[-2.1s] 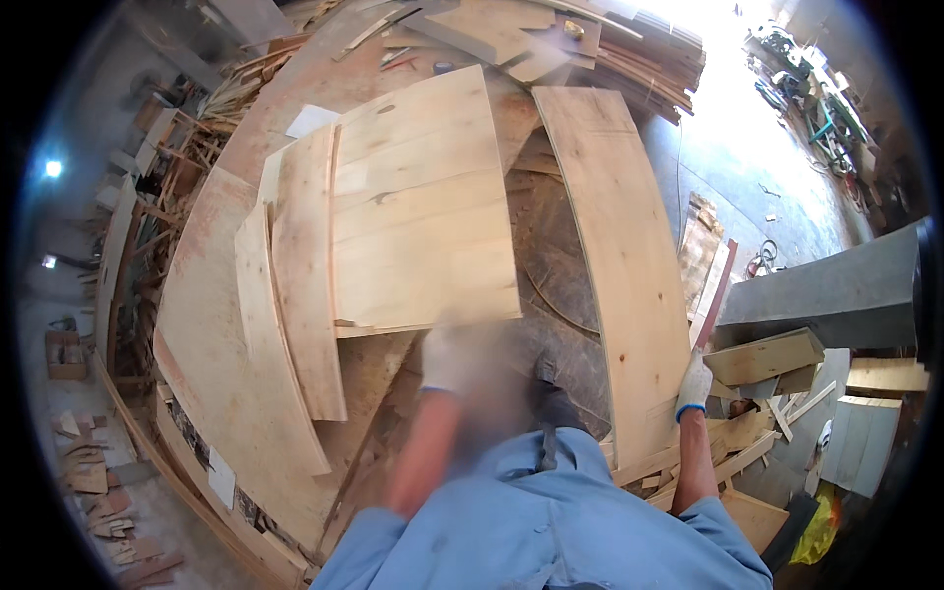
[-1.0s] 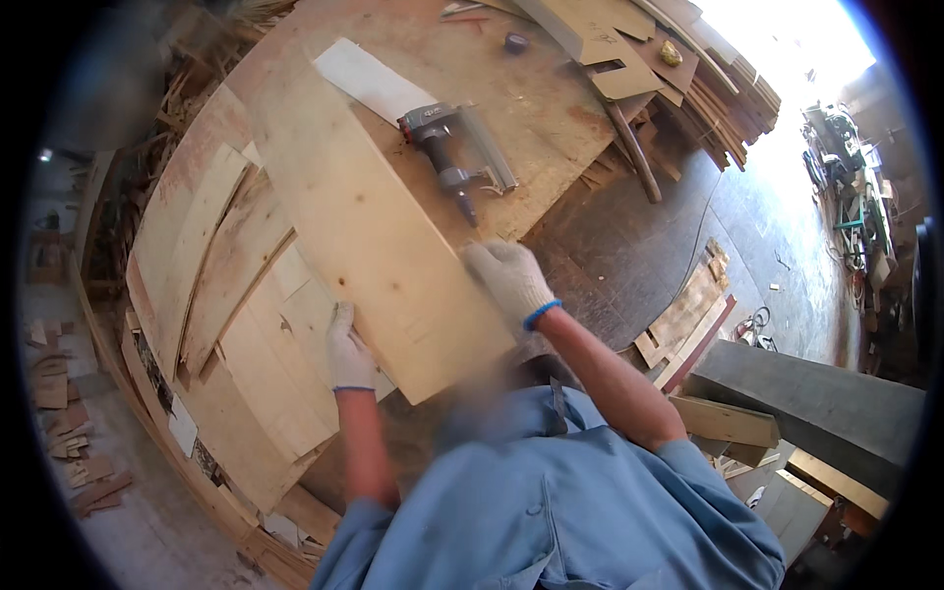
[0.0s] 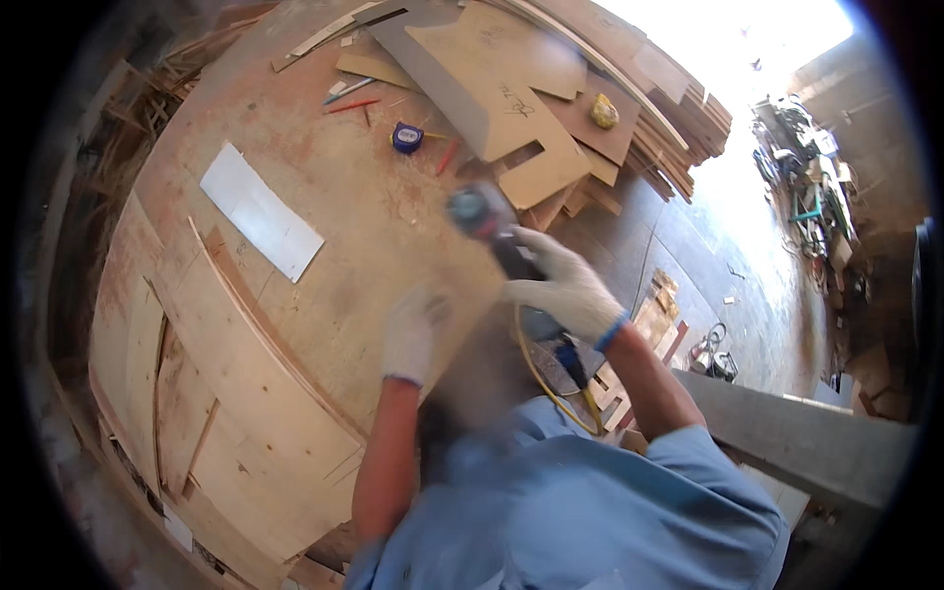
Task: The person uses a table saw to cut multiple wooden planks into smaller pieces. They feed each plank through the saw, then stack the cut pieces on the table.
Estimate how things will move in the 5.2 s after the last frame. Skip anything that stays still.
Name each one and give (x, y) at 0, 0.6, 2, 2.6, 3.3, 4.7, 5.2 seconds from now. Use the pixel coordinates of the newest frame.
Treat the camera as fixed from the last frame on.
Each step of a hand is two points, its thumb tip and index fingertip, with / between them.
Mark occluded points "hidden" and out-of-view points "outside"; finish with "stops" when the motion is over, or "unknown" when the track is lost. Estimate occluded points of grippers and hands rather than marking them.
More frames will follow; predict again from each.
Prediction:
long plywood plank: (243, 361) (243, 361) (243, 361) (243, 361) (243, 361) (267, 387) (317, 319)
pneumatic nail gun: (519, 273) (659, 248) (626, 170) (653, 172) (597, 54) stops
notched tan template with gray edge: (472, 103) (506, 82) (513, 32) (465, 24) (360, 65) stops
blue tape measure: (407, 137) (407, 137) (407, 137) (407, 137) (392, 95) (361, 93) (361, 93)
left hand: (419, 294)/(430, 289) (519, 171)/(518, 178) (522, 84)/(524, 84) (456, 63)/(451, 63) (412, 114)/(405, 99) (336, 509)/(332, 500) (346, 481)/(357, 470)
right hand: (510, 290)/(512, 235) (659, 252)/(652, 244) (629, 159)/(620, 161) (652, 176)/(648, 162) (524, 141)/(514, 112) (378, 429)/(381, 413) (453, 367)/(461, 373)

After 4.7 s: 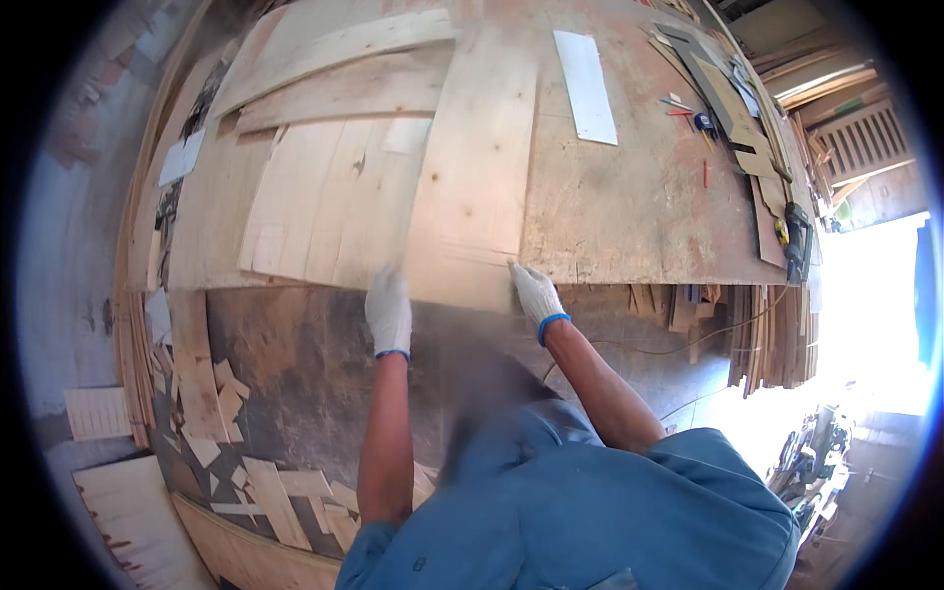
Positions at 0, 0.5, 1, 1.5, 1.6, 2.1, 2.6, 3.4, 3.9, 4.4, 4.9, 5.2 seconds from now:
long plywood plank: (479, 155) (561, 160) (675, 192) (522, 105) stops
pale knotted plywood plank: (327, 47) (327, 47) (327, 47) (327, 47) (327, 47) (323, 60) (310, 124) (215, 232) (188, 227) (174, 208) (186, 193) (186, 190)
left hand: (399, 279)/(394, 274) (458, 266)/(469, 272) (353, 160)/(363, 161) (299, 97)/(310, 94) (294, 103)/(304, 101) (293, 110)/(311, 109) (278, 131)/(292, 125) (149, 249)/(158, 245) (145, 240)/(151, 237) (132, 216)/(138, 212) (152, 205)/(157, 203) (151, 203)/(156, 201)
right hand: (510, 271)/(512, 270) (610, 292)/(597, 306) (707, 320)/(713, 320) (497, 67)/(498, 77) (482, 47)/(490, 57) (459, 24)/(475, 36) (439, 192)/(428, 215) (229, 226)/(245, 222) (200, 203)/(212, 199) (185, 192)/(195, 181) (194, 175)/(204, 170) (194, 175)/(203, 171)

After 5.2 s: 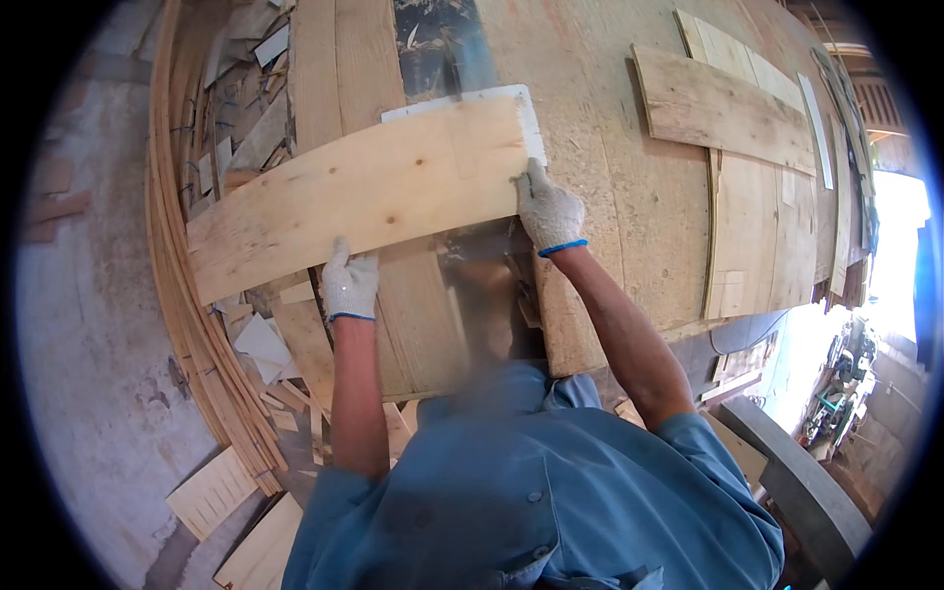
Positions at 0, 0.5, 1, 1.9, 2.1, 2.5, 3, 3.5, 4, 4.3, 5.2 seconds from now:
pale knotted plywood plank: (363, 189) (358, 176) (360, 166) (351, 122) (358, 160) (383, 214) (378, 192) (372, 166) (364, 147) (380, 187) (365, 131)
left hand: (342, 239)/(337, 228) (337, 220)/(332, 211) (337, 209)/(330, 201) (327, 157)/(325, 152) (333, 203)/(332, 194) (362, 263)/(358, 251) (359, 236)/(356, 228) (346, 202)/(343, 195) (343, 181)/(340, 176) (354, 222)/(352, 213) (343, 161)/(341, 157)
right hand: (520, 180)/(531, 169) (516, 163)/(526, 157) (516, 147)/(525, 140) (499, 94)/(509, 94) (511, 148)/(522, 143) (542, 197)/(548, 183) (542, 182)/(550, 168) (529, 150)/(534, 141) (523, 126)/(529, 122) (540, 160)/(545, 154) (521, 108)/(530, 106)

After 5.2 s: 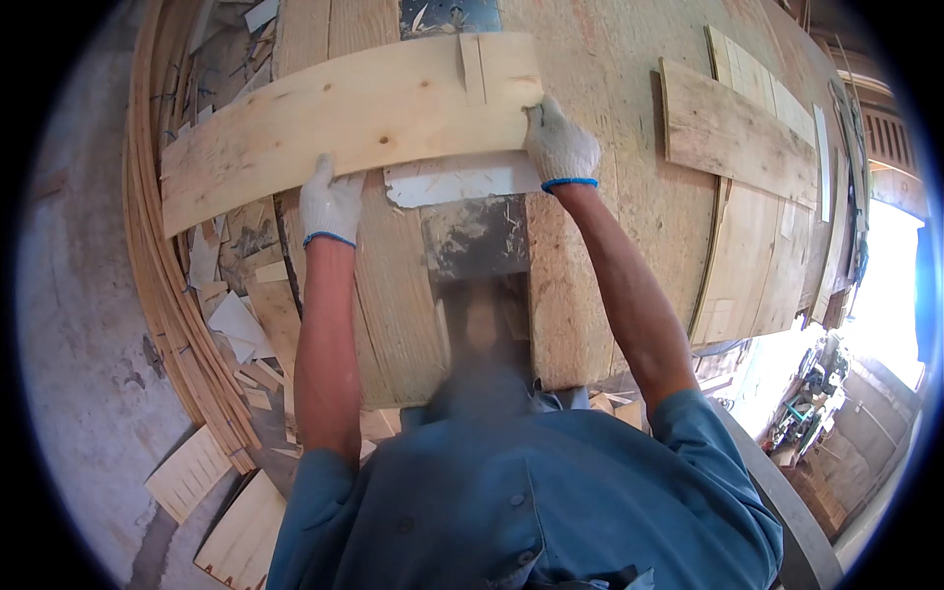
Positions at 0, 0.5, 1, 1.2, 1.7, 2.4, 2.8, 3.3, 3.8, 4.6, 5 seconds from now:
pale knotted plywood plank: (354, 114) (348, 101) (412, 272) (418, 263) (512, 257) (549, 222) (596, 194) (598, 175) (600, 162) (592, 140) (589, 147)
left hand: (328, 153)/(326, 146) (326, 141)/(327, 132) (361, 334)/(367, 316) (371, 339)/(374, 319) (506, 326)/(504, 306) (370, 354)/(383, 339) (397, 263)/(413, 259) (413, 227)/(426, 231) (411, 217)/(422, 220) (405, 193)/(416, 193) (405, 199)/(417, 200)
right hand: (533, 111)/(542, 109) (530, 95)/(537, 100) (647, 249)/(632, 244) (709, 185)/(681, 179) (748, 264)/(720, 246) (689, 242)/(676, 231) (728, 224)/(717, 214) (730, 208)/(723, 198) (727, 197)/(719, 187) (727, 189)/(718, 178) (725, 192)/(715, 181)

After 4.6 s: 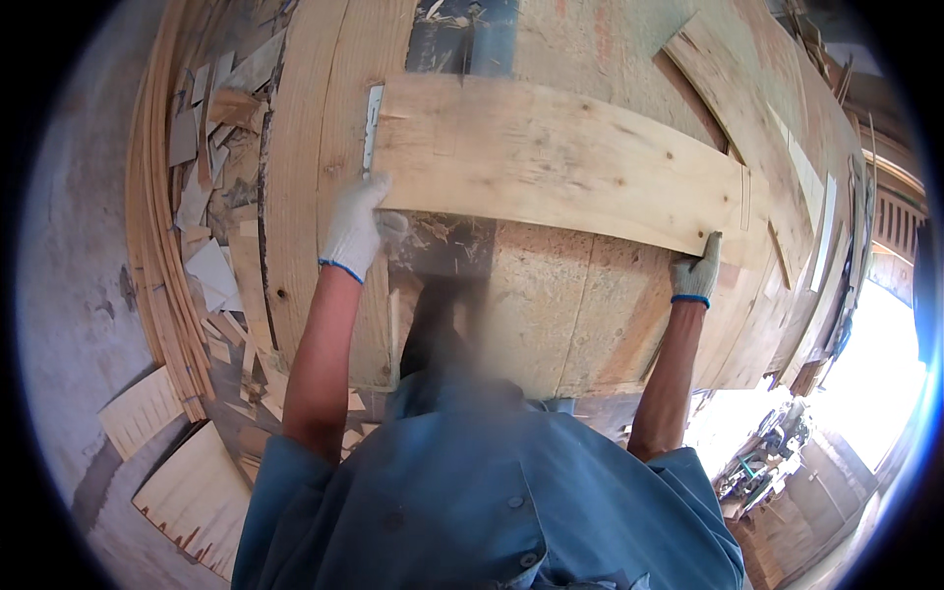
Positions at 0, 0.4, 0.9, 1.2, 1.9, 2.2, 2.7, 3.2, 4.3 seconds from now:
pale knotted plywood plank: (583, 159) (579, 166) (584, 141) (581, 134) (581, 115) (579, 106) (582, 96) (593, 89) (600, 184)
left hand: (383, 178)/(395, 180) (382, 183)/(396, 187) (387, 153)/(398, 159) (384, 147)/(396, 154) (390, 126)/(398, 134) (392, 113)/(396, 121) (393, 99)/(398, 107) (396, 89)/(401, 99) (410, 210)/(426, 218)
right hand: (716, 236)/(709, 224) (713, 239)/(705, 226) (717, 217)/(711, 205) (722, 214)/(716, 206) (726, 195)/(719, 185) (726, 184)/(719, 176) (726, 173)/(719, 165) (721, 166)/(720, 159) (718, 245)/(715, 233)

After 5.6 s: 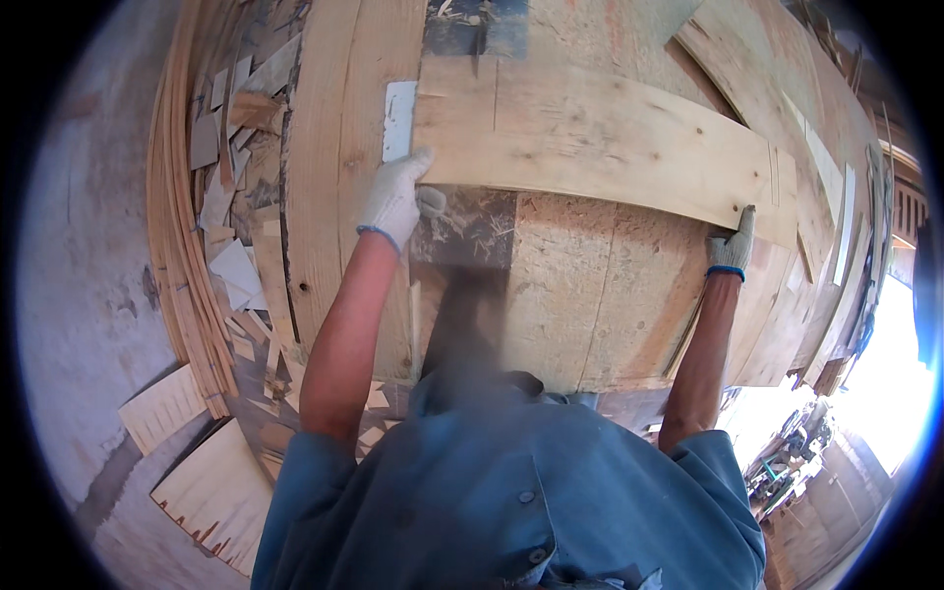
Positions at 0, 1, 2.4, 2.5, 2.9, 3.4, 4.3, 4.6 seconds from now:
pale knotted plywood plank: (608, 136) (614, 109) (682, 260) (678, 299) (729, 394) (847, 364) (855, 347) (855, 347)
darker grained plywood plank: (760, 111) (760, 111) (760, 111) (760, 111) (760, 111) (760, 111) (791, 168) (788, 180)
left hand: (425, 151)/(436, 160) (427, 119)/(434, 128) (401, 209)/(414, 209) (397, 238)/(410, 235) (513, 232)/(538, 227) (706, 135)/(711, 150) (755, 173)/(751, 180) (753, 193)/(747, 197)
right hand: (749, 209)/(743, 200) (753, 184)/(749, 176) (731, 268)/(724, 259) (716, 297)/(712, 289) (707, 399)/(707, 388) (818, 406)/(822, 394) (814, 271)/(807, 271) (809, 277)/(801, 286)

